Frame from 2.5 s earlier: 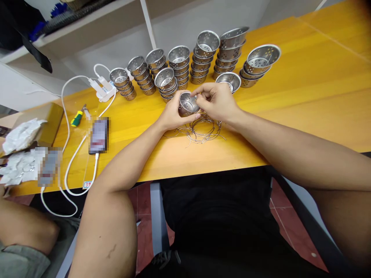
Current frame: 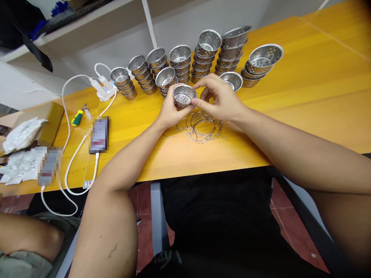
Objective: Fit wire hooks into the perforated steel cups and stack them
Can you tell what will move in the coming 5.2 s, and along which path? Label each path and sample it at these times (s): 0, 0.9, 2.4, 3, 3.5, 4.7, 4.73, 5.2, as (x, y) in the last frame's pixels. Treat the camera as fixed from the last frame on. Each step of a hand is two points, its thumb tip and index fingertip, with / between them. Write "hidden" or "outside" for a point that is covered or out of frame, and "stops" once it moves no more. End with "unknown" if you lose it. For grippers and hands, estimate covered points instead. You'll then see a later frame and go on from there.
perforated steel cup: (184, 96) (185, 97) (236, 68) (230, 76) (232, 78) (237, 69) stops
left hand: (193, 108)/(186, 83) (191, 112)/(184, 84) (193, 114)/(192, 90) (193, 115)/(193, 94) (194, 115)/(194, 96) (175, 92)/(153, 69) (175, 92)/(153, 70) (179, 98)/(162, 75)
right hand: (185, 109)/(192, 93) (187, 111)/(185, 102) (225, 86)/(227, 54) (222, 90)/(221, 61) (222, 93)/(220, 63) (199, 93)/(198, 85) (199, 93)/(197, 86) (197, 97)/(197, 93)

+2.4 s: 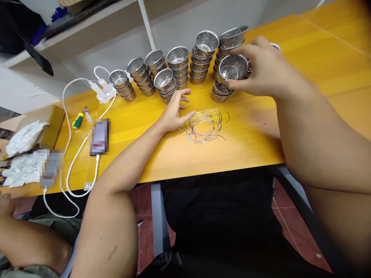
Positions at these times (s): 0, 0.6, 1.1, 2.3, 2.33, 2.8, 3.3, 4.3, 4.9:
perforated steel cup: (233, 69) (228, 77) (230, 78) (233, 72) stops
left hand: (192, 115)/(190, 91) (192, 116)/(192, 95) (193, 116)/(193, 97) (174, 93)/(152, 71) (174, 93)/(152, 71) (177, 99)/(160, 77) (172, 91)/(157, 73) (175, 91)/(157, 75) (170, 89)/(160, 73)
right hand: (223, 86)/(225, 54) (221, 90)/(219, 62) (221, 93)/(218, 64) (197, 94)/(196, 86) (197, 94)/(195, 87) (195, 98)/(195, 94) (194, 101)/(196, 98) stops

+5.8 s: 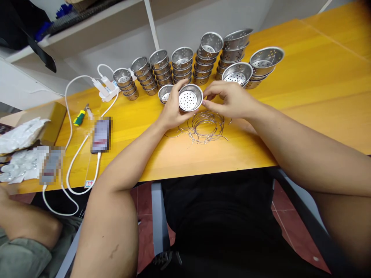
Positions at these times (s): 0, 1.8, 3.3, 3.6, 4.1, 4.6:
perforated steel cup: (190, 98) (205, 88) (199, 100) stops
thin wire hook: hidden hidden (199, 118) (199, 116) (198, 114) (199, 99)
left hand: (195, 115)/(186, 80) (189, 105)/(177, 81) (190, 110)/(182, 81) stops
right hand: (198, 107)/(198, 103) (195, 110)/(192, 76) (201, 118)/(202, 121) (202, 117)/(202, 118) (200, 117)/(198, 117) (194, 106)/(196, 103)

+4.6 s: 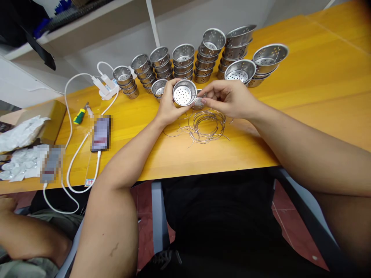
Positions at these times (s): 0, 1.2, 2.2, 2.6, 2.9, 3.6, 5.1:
perforated steel cup: (184, 93) (188, 98) (190, 102) (189, 101) (190, 101) (190, 94) (192, 91)
thin wire hook: (200, 97) (195, 94) (194, 102) (193, 103) (193, 103) (194, 101) (195, 98)
left hand: (190, 108)/(181, 81) (197, 113)/(189, 89) (199, 115)/(193, 95) (198, 115)/(193, 95) (197, 115)/(193, 94) (190, 110)/(188, 80) (193, 107)/(189, 74)
right hand: (194, 105)/(197, 102) (189, 96)/(193, 96) (191, 105)/(200, 100) (188, 106)/(199, 101) (190, 106)/(199, 101) (193, 110)/(192, 108) (195, 107)/(192, 104)

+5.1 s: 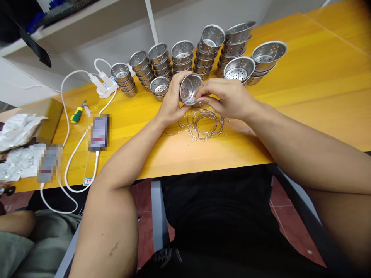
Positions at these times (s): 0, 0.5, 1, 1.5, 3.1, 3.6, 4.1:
perforated steel cup: hidden hidden hidden hidden (199, 97) (191, 99) (189, 96)
perforated steel cup: (191, 89) (191, 91) (186, 93) (188, 93) (283, 62) (254, 93) (261, 89)
left hand: (192, 105)/(188, 71) (192, 108)/(188, 74) (191, 110)/(187, 83) (191, 111)/(187, 82) (193, 112)/(196, 102) (191, 111)/(186, 103) (192, 109)/(187, 83)
right hand: (194, 104)/(191, 102) (194, 107)/(193, 105) (194, 105)/(189, 96) (192, 112)/(190, 101) (248, 77)/(255, 69) (239, 103)/(239, 86) (248, 55)/(275, 64)

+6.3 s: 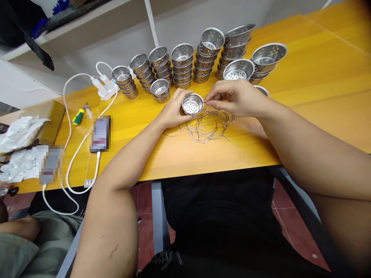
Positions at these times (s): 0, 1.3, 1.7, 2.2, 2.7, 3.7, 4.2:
perforated steel cup: (192, 104) (193, 104) (193, 104) (192, 104) (190, 101) (183, 97) (185, 98)
thin wire hook: (204, 103) (204, 96) (206, 96) (207, 92) (205, 91) stops
left hand: (197, 120)/(193, 93) (197, 119)/(193, 93) (197, 120)/(193, 96) (198, 120)/(194, 93) (197, 116)/(191, 88) (194, 108)/(185, 85) (193, 110)/(185, 86)
right hand: (202, 105)/(203, 105) (200, 103)/(203, 100) (200, 102)/(206, 101) (201, 99)/(207, 95) (201, 100)/(207, 95) (202, 95)/(207, 93) (202, 98)/(207, 95)

